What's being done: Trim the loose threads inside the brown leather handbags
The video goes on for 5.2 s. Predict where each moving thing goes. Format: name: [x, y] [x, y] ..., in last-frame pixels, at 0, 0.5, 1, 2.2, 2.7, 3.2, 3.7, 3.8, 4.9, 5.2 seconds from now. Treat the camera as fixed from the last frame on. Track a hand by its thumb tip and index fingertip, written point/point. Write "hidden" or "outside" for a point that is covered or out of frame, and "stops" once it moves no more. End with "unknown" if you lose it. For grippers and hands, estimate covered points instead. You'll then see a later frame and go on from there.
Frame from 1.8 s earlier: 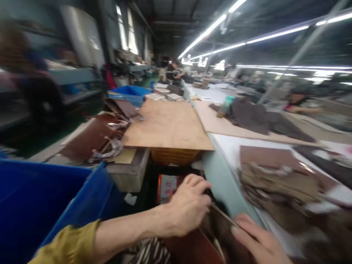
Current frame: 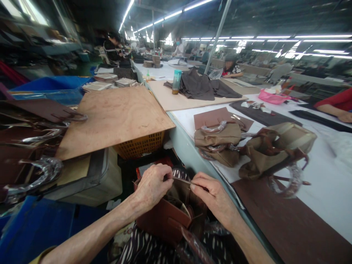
brown leather handbag with khaki lining: [175, 211] [173, 214] [171, 213] [167, 217] [172, 222] [173, 220] [175, 217] [175, 217] [175, 221] [176, 220]
left hand: [167, 180]/[169, 184] [169, 182]/[171, 185] [166, 183]/[169, 187] [143, 193]/[155, 179] [146, 191]/[163, 187] [153, 193]/[167, 185] [159, 194]/[170, 186] [161, 194]/[172, 186] [168, 184]/[170, 182] [161, 185]/[166, 184]
right hand: [192, 185]/[191, 196] [186, 189]/[185, 185] [183, 184]/[179, 187] [180, 189]/[181, 195] [184, 196]/[188, 207] [184, 189]/[192, 202] [186, 185]/[198, 194] [186, 183]/[199, 193] [185, 180]/[193, 194] [185, 180]/[192, 194]

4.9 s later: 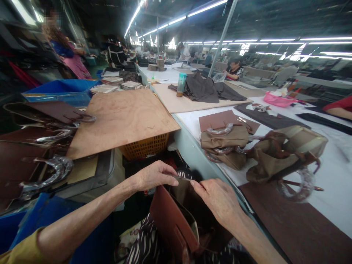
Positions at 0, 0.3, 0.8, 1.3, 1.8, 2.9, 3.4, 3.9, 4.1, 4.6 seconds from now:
brown leather handbag with khaki lining: [186, 221] [186, 221] [188, 221] [188, 219] [186, 219] hidden hidden [186, 190] [179, 193] [168, 221]
left hand: [178, 185]/[180, 182] [171, 185]/[176, 185] [175, 181]/[172, 184] [175, 180]/[180, 172] [172, 189]/[174, 179] [172, 189]/[175, 183] [172, 187]/[167, 174] [169, 206]/[166, 172] [155, 184]/[165, 171] [141, 202]/[154, 193]
right hand: [194, 181]/[201, 196] [194, 181]/[201, 196] [195, 180]/[201, 194] [194, 183]/[198, 189] [188, 182]/[189, 189] unknown

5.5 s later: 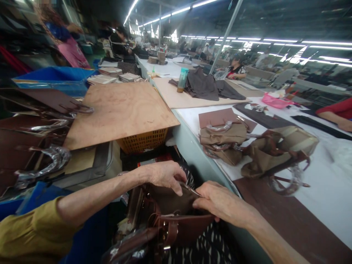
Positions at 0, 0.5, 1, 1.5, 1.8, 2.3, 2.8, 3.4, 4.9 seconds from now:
brown leather handbag with khaki lining: [171, 219] [172, 220] [174, 220] [173, 218] [171, 218] [170, 214] stops
left hand: [181, 198]/[187, 191] [182, 193]/[186, 192] [181, 191]/[185, 195] [183, 191]/[181, 196] [183, 190]/[183, 196] [156, 184]/[164, 177] [157, 179]/[163, 179] [161, 178]/[162, 179] [172, 184]/[174, 190]
right hand: [196, 203]/[208, 213] [197, 202]/[205, 212] [194, 200]/[204, 208] [190, 191]/[196, 199] [189, 192]/[191, 194] [185, 189]/[188, 196] [185, 191]/[182, 191] [187, 188]/[186, 190] [184, 192]/[180, 187]

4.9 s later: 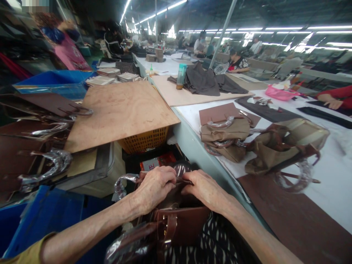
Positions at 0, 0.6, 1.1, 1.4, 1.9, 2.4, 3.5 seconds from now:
brown leather handbag with khaki lining: [174, 214] [173, 212] [174, 213] [174, 213] [173, 211] [172, 211] [167, 213]
left hand: [172, 184]/[174, 191] [170, 181]/[173, 184] [170, 182]/[173, 186] [169, 182]/[172, 184] [161, 181]/[165, 173] [163, 177]/[161, 183] [158, 181]/[153, 190]
right hand: [185, 192]/[181, 187] [182, 184]/[180, 187] [181, 183]/[181, 187] [177, 184]/[175, 187] [175, 183]/[181, 191] [174, 177]/[186, 187] [170, 178]/[174, 189]

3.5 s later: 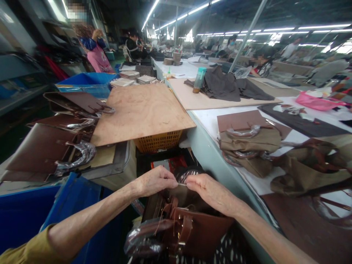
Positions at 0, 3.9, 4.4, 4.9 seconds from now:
brown leather handbag with khaki lining: [186, 220] [202, 200] [191, 205] [196, 218]
left hand: [177, 186]/[172, 193] [173, 198]/[177, 173] [153, 185]/[166, 179] [161, 186]/[178, 183]
right hand: [189, 184]/[193, 196] [236, 186]/[232, 171] unknown

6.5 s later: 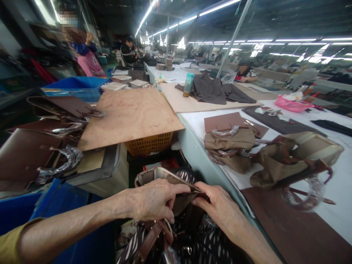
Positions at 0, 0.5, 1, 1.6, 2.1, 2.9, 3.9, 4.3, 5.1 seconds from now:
brown leather handbag with khaki lining: [171, 214] [167, 213] [167, 212] [166, 217] [167, 215] [164, 214] [162, 210] [161, 211] [167, 205]
left hand: [172, 222]/[191, 195] [171, 219]/[182, 208] [160, 189]/[166, 186] [161, 199]/[165, 191] [165, 205]/[171, 194] [163, 194]/[158, 199] [163, 191]/[166, 191] [162, 192]/[163, 190] [161, 182]/[163, 182]
right hand: [194, 198]/[192, 200] [198, 193]/[193, 198] [192, 192]/[192, 198] [191, 193]/[192, 199] [192, 193]/[191, 198] [188, 191]/[188, 195] [186, 192]/[184, 195] [180, 189]/[178, 183] [184, 181]/[185, 188]

